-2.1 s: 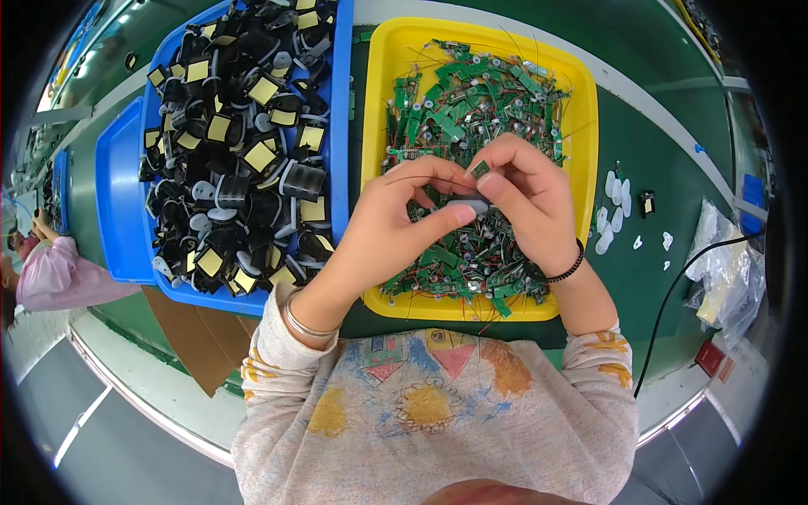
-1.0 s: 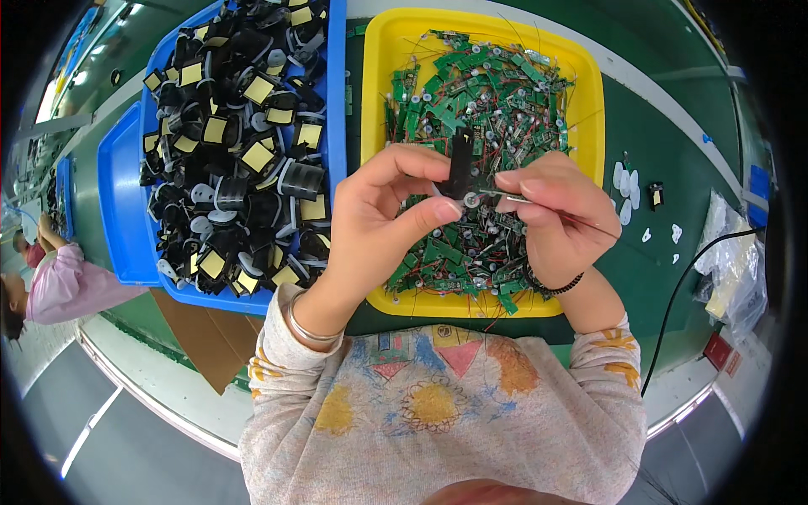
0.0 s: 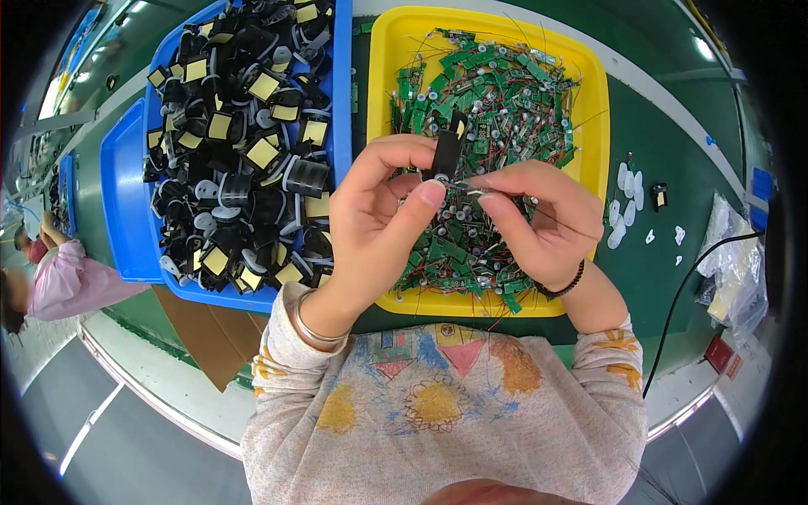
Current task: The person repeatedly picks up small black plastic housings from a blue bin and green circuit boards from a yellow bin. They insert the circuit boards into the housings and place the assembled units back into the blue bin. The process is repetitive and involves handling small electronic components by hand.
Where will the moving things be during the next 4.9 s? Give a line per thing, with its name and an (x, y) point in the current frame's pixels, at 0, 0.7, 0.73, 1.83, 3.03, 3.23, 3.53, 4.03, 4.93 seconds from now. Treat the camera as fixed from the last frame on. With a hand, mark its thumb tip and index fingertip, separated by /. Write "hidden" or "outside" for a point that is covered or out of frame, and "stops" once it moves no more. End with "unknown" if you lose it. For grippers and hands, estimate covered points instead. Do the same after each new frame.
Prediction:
black plastic housing with gray cap: (447, 151) (453, 156) (450, 159) (418, 191) (454, 179) stops
green circuit board with wires: (472, 189) (477, 186) (476, 186) (451, 207) (482, 186) (471, 180) (471, 188) (456, 203) (468, 195)
left hand: (438, 190)/(436, 155) (456, 209)/(437, 172) (458, 213)/(437, 175) (450, 220)/(417, 182) (462, 211)/(430, 152) (458, 209)/(427, 151) (459, 211)/(437, 153) (440, 206)/(436, 149) (453, 203)/(427, 134)
right hand: (484, 200)/(491, 184) (473, 197)/(473, 178) (471, 197)/(471, 180) (457, 227)/(453, 196) (483, 190)/(486, 167) (477, 193)/(475, 177) (479, 197)/(473, 193) (457, 217)/(471, 204) (470, 205)/(475, 186)

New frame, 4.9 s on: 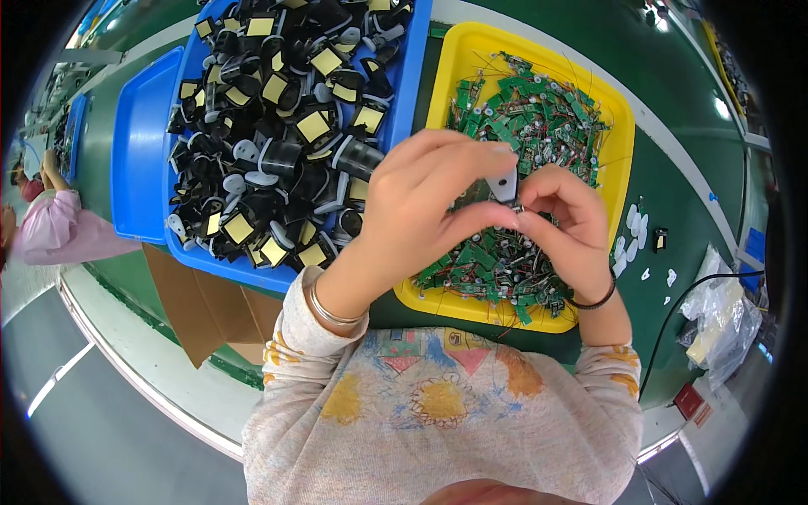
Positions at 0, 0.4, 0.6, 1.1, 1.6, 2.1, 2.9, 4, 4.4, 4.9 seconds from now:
black plastic housing with gray cap: (504, 187) (565, 11) (553, 14) hidden hidden hidden hidden hidden hidden hidden
black plastic housing with gray cap: hidden hidden hidden (429, 103) (511, 164) (509, 169) (499, 158) (508, 184) (502, 183) (493, 206)
green circuit board with wires: hidden hidden hidden hidden (563, 195) (539, 193) (530, 198) (528, 212) (522, 210) (505, 234)
left hand: (501, 212)/(497, 146) (421, 114)/(397, 79) (398, 111)/(383, 79) (421, 128)/(413, 99) (500, 197)/(499, 158) (499, 202)/(500, 168) (490, 199)/(488, 163) (494, 218)/(494, 185) (495, 223)/(485, 191) (488, 248)/(470, 227)
right hand: (516, 217)/(522, 201) (567, 27)/(575, 24) (559, 16)/(565, 14) (503, 122)/(513, 115) (575, 186)/(555, 180) (545, 201)/(538, 172) (523, 204)/(538, 187) (514, 220)/(526, 199) (514, 215)/(519, 198) (506, 237)/(515, 225)

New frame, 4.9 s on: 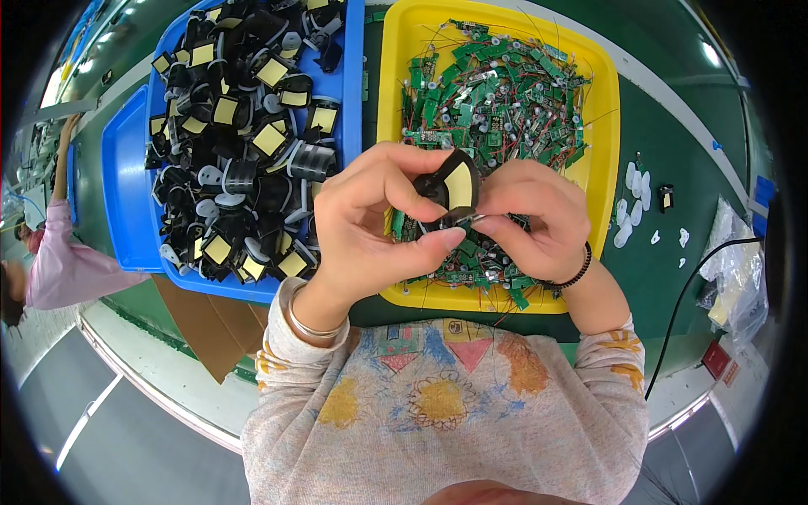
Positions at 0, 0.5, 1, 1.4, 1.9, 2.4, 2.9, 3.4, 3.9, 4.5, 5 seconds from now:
black plastic housing with gray cap: (452, 189) (449, 159) (456, 167) (457, 170) (458, 167) (459, 165) (450, 157) outside outside hidden hidden
green circuit board with wires: (472, 218) (487, 178) (487, 195) (490, 187) (481, 184) (460, 196) (468, 190) hidden hidden hidden hidden
black plastic housing with gray cap: hidden hidden hidden hidden hidden hidden hidden hidden hidden (312, 91) (479, 159)
green circuit board with wires: hidden hidden hidden hidden hidden hidden hidden hidden hidden (434, 115) (503, 180)
left hand: (454, 236)/(428, 217) (460, 194)/(438, 149) (459, 195)/(441, 129) (460, 195)/(444, 131) (461, 196)/(444, 133) (447, 202)/(459, 141) (446, 192)/(448, 147) (355, 107)/(319, 83) (331, 100)/(306, 81) (326, 103)/(310, 91) (471, 202)/(466, 165)
right hand: (475, 221)/(479, 208) (483, 195)/(482, 166) (491, 194)/(496, 178) (491, 187)/(497, 169) (485, 189)/(485, 174) (469, 207)/(484, 200) (473, 205)/(481, 188) (520, 17)/(528, 12) outside (442, 134)/(450, 114) (518, 183)/(506, 161)

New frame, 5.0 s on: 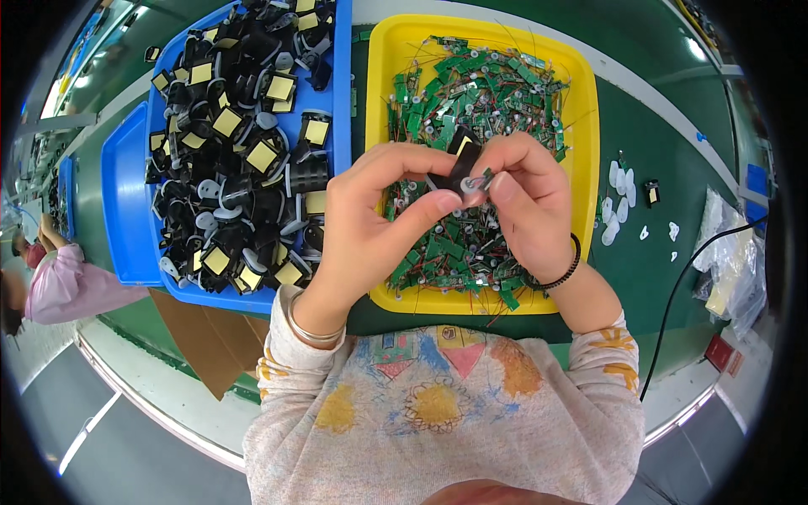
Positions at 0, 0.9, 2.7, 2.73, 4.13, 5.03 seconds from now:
black plastic housing with gray cap: (460, 164) (434, 162) (436, 169) (435, 169) (442, 177) (426, 172)
green circuit board with wires: (481, 182) (461, 203) (453, 208) (453, 208) (467, 210) (463, 186)
left hand: (454, 205)/(448, 170) (448, 221)/(426, 153) (427, 201)/(429, 151) (427, 201)/(429, 152) (435, 213)/(431, 161) (415, 189)/(404, 135)
right hand: (496, 183)/(484, 164) (461, 208)/(474, 190) (446, 215)/(458, 197) (445, 215)/(458, 197) (450, 220)/(461, 204) (468, 199)/(465, 175)

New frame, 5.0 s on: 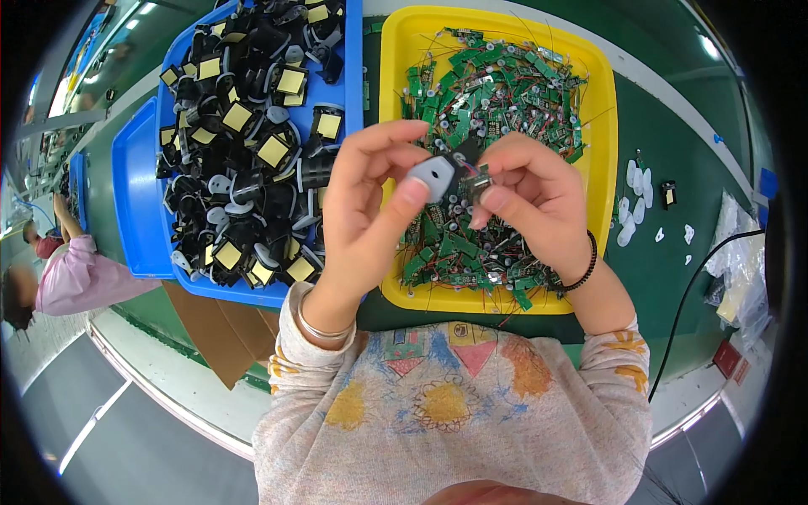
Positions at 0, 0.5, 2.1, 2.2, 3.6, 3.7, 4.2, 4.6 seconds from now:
black plastic housing with gray cap: (438, 174) (432, 169) (438, 183) (437, 183) outside outside hidden hidden
green circuit board with wires: (477, 184) (475, 192) (459, 207) (459, 207) hidden hidden hidden hidden
black plastic housing with gray cap: (328, 124) (328, 124) (328, 124) (328, 124) (384, 137) (383, 131) (388, 133) (392, 132)
left hand: (428, 188)/(417, 131) (411, 161)/(399, 117) (446, 216)/(433, 160) (449, 216)/(436, 159) (374, 136)/(381, 119) (365, 138)/(380, 128) (375, 150)/(379, 127) (382, 153)/(381, 126)
right hand: (482, 198)/(479, 173) (479, 196)/(479, 177) (460, 221)/(468, 204) (460, 218)/(468, 201) (465, 171)/(467, 155) (468, 164)/(479, 155) (440, 191)/(458, 166) (432, 180)/(446, 163)

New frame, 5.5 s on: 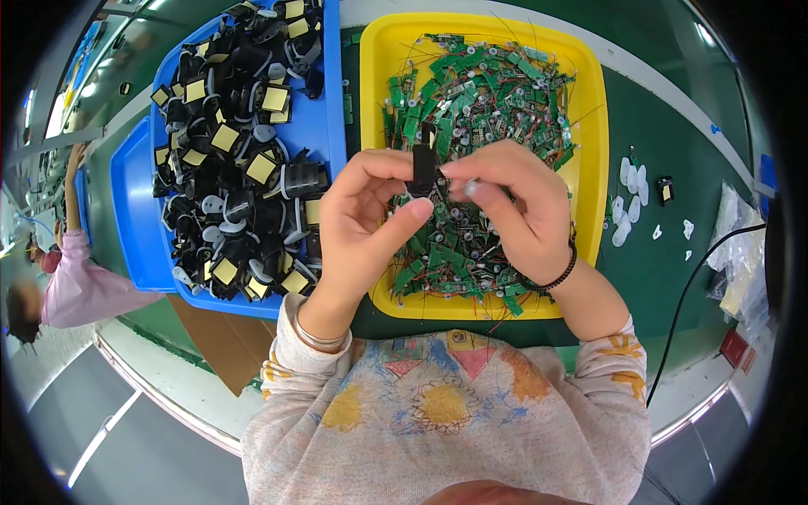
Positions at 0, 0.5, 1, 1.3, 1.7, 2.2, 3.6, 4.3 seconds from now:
black plastic housing with gray cap: (424, 163) (434, 170) (434, 170) (436, 181) (438, 193) (431, 193) (411, 193) (422, 190)
green circuit board with wires: (477, 189) (455, 194) (446, 205) (440, 218) (452, 222) (455, 214) (451, 206) (453, 197)
left hand: (429, 210)/(417, 171) (439, 216)/(425, 178) (432, 210)/(424, 177) (426, 212)/(424, 185) (422, 218)/(426, 191) (436, 234)/(419, 207) (419, 214)/(393, 153) (433, 213)/(407, 154)
right hand: (463, 194)/(453, 181) (462, 204)/(474, 193) (454, 214)/(467, 209) (444, 224)/(458, 216) (442, 227)/(452, 213) (447, 222)/(451, 207) (461, 211)/(458, 193) (463, 203)/(465, 190)

